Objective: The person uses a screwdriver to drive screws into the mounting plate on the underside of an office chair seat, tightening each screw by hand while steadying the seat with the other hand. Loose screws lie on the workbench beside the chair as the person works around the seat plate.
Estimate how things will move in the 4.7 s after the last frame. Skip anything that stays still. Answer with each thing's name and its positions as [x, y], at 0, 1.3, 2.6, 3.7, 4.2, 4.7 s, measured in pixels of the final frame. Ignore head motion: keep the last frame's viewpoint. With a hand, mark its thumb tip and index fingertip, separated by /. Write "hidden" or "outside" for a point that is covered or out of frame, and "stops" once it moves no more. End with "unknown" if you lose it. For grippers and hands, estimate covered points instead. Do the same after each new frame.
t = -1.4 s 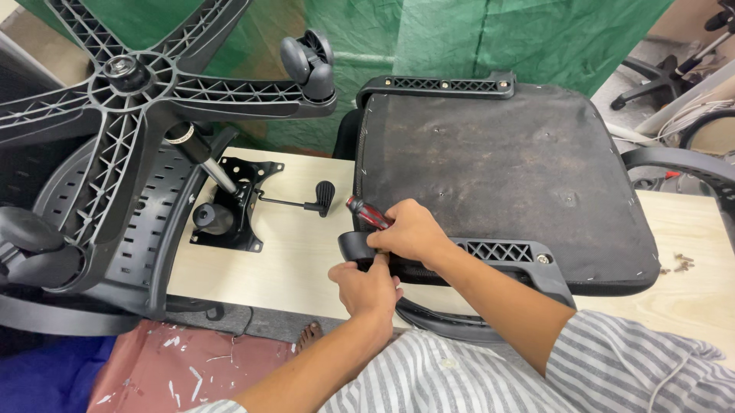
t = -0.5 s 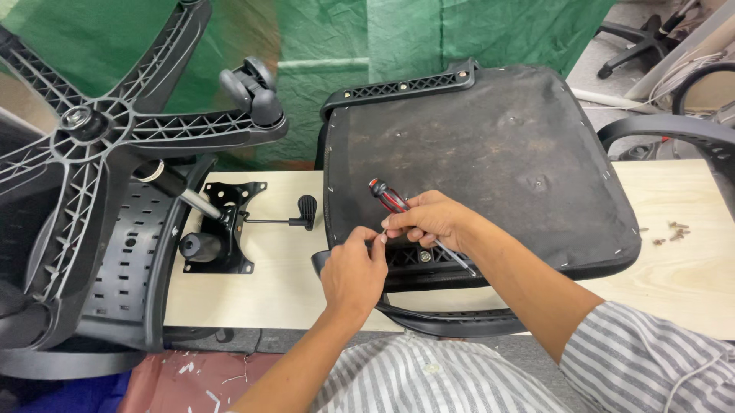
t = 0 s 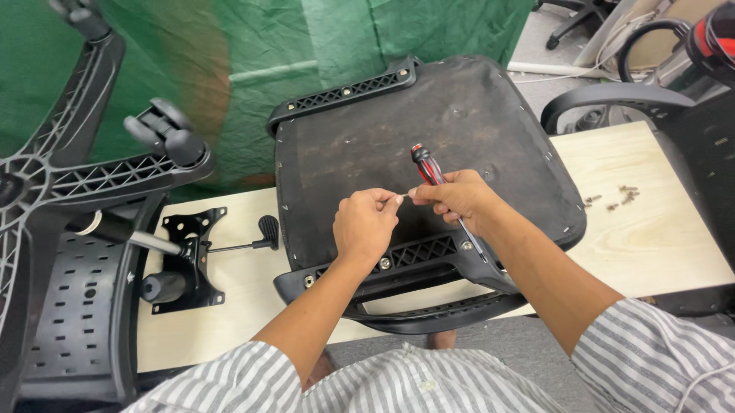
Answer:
red and black screwdriver: [434, 178] [451, 131] [445, 111] [444, 173] [458, 168] [430, 175]
black chair seat with armrests: [419, 172] [419, 172] [419, 172] [290, 245] [320, 231] [357, 229]
small metal screw: [404, 195] hidden [406, 121] hidden hidden hidden
left hand: [398, 197]/[397, 201] [429, 142]/[435, 154] [406, 134]/[406, 143] [464, 245]/[457, 216] [445, 291]/[426, 243] [378, 307]/[333, 289]
right hand: [415, 193]/[424, 193] [438, 143]/[442, 146] [428, 120]/[430, 123] [426, 178]/[428, 187] [446, 176]/[460, 178] [412, 188]/[420, 165]

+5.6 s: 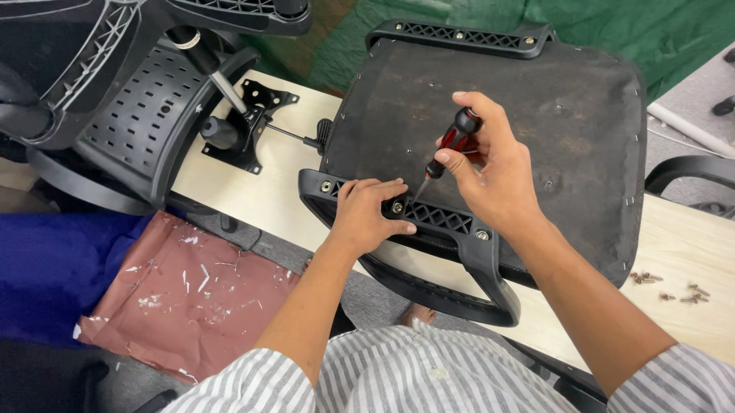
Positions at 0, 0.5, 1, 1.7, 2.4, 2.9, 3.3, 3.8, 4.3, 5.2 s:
red and black screwdriver: [451, 145] [450, 145] [418, 136] [405, 156] [399, 167] [391, 166] [398, 161] [398, 153] [395, 155] [413, 144]
left hand: [410, 234]/[402, 189] [412, 234]/[404, 187] [415, 231]/[403, 185] [418, 232]/[406, 187] [407, 235]/[409, 193] [404, 234]/[413, 195] [407, 237]/[412, 194] [405, 237]/[413, 194] [406, 233]/[409, 196] [409, 204]/[409, 201]
right hand: [439, 154]/[460, 99] [439, 153]/[460, 101] [412, 131]/[415, 99] [405, 163]/[410, 153] [382, 162]/[419, 157] [399, 167]/[401, 154] [400, 171]/[399, 154] [389, 162]/[395, 124] [381, 173]/[386, 122] [402, 156]/[402, 106]

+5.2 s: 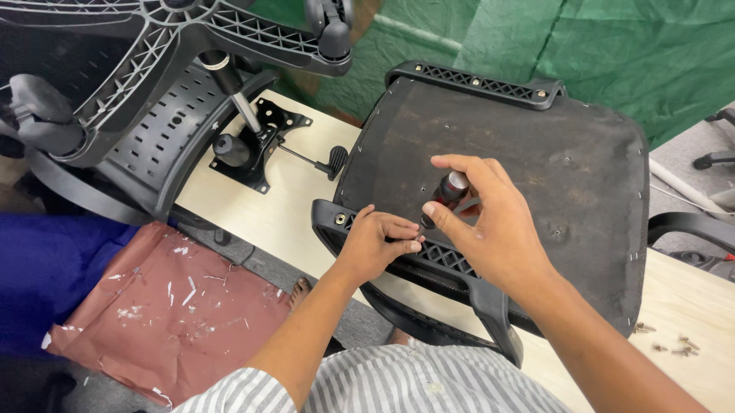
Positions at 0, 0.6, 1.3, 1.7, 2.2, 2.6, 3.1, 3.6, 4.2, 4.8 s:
red and black screwdriver: [444, 201] [438, 192] [426, 199] [435, 196] [438, 197] [433, 203] [425, 199] [436, 200] [431, 198] [444, 203]
left hand: [420, 247]/[420, 243] [420, 249]/[412, 244] [421, 254]/[407, 249] [423, 257]/[409, 240] [425, 261]/[405, 246] [427, 261]/[403, 247] [425, 252]/[403, 243] [426, 257]/[401, 246] stops
right hand: [432, 211]/[439, 164] [416, 211]/[438, 157] [412, 218]/[431, 197] [421, 219]/[429, 196] [420, 220]/[439, 200] [415, 226]/[430, 211] [419, 228]/[417, 208] [414, 225]/[420, 203] [423, 229]/[423, 199] [418, 229]/[427, 201]

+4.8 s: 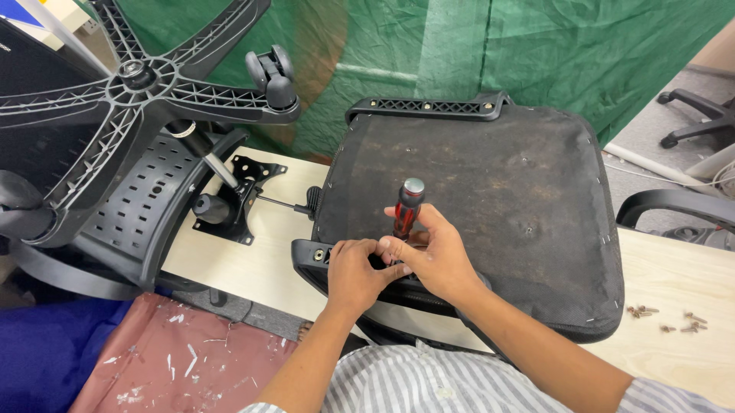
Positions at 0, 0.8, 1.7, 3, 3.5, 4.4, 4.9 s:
red and black screwdriver: [407, 215] [408, 207] [422, 206] [401, 221] [411, 222] [404, 212] [394, 216]
left hand: [409, 272]/[383, 267] [408, 275]/[386, 264] [409, 277]/[393, 259] [405, 297]/[392, 254] stops
right hand: [386, 243]/[392, 216] [390, 238]/[397, 214] [398, 238]/[407, 208] [394, 250]/[398, 210] [390, 249]/[396, 224] [386, 247]/[393, 212] [393, 247]/[399, 206]

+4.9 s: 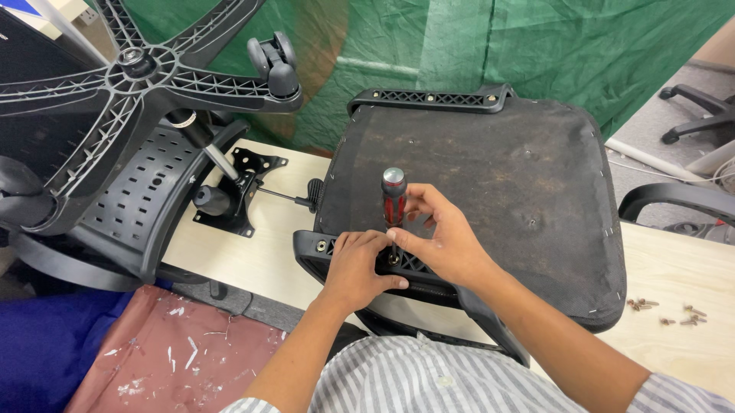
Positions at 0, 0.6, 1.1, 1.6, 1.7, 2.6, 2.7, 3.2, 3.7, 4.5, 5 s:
red and black screwdriver: [394, 205] [406, 207] [412, 202] [403, 200] [407, 197] [406, 206] [406, 207] [411, 197] [393, 206] [390, 213] [395, 199]
left hand: [404, 287]/[391, 244] [405, 286]/[393, 243] [408, 279]/[396, 248] [396, 266]/[380, 224] [389, 272]/[327, 229] [386, 258]/[320, 262] stops
right hand: [394, 237]/[398, 195] [391, 237]/[396, 200] [400, 235]/[403, 202] [399, 234]/[403, 202] [403, 232]/[405, 200] [393, 239]/[397, 207] [394, 239]/[400, 206] [392, 232]/[395, 196] [389, 237]/[395, 200] [380, 239]/[378, 212] [391, 229]/[385, 204]

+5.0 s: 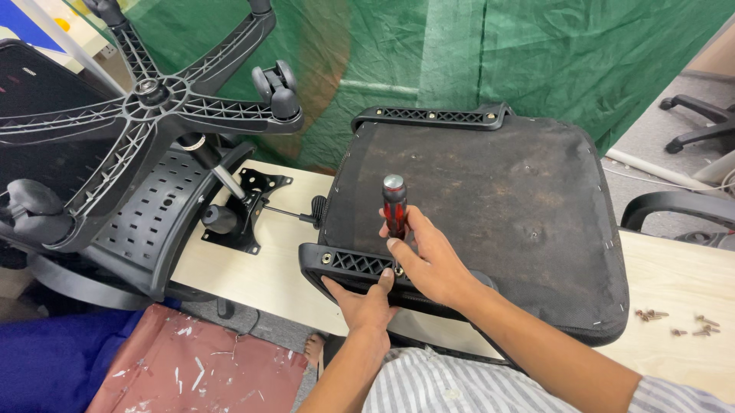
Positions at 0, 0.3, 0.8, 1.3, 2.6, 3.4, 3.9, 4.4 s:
red and black screwdriver: [395, 213] [398, 217] [397, 215] [404, 216] [400, 216] [401, 216] [414, 218] [401, 224]
right hand: [391, 243]/[385, 219] [385, 244]/[388, 224] [392, 248]/[401, 213] [389, 249]/[400, 224] [395, 248]/[405, 211] [395, 246]/[404, 218] [399, 245]/[401, 214] [395, 251]/[395, 225]

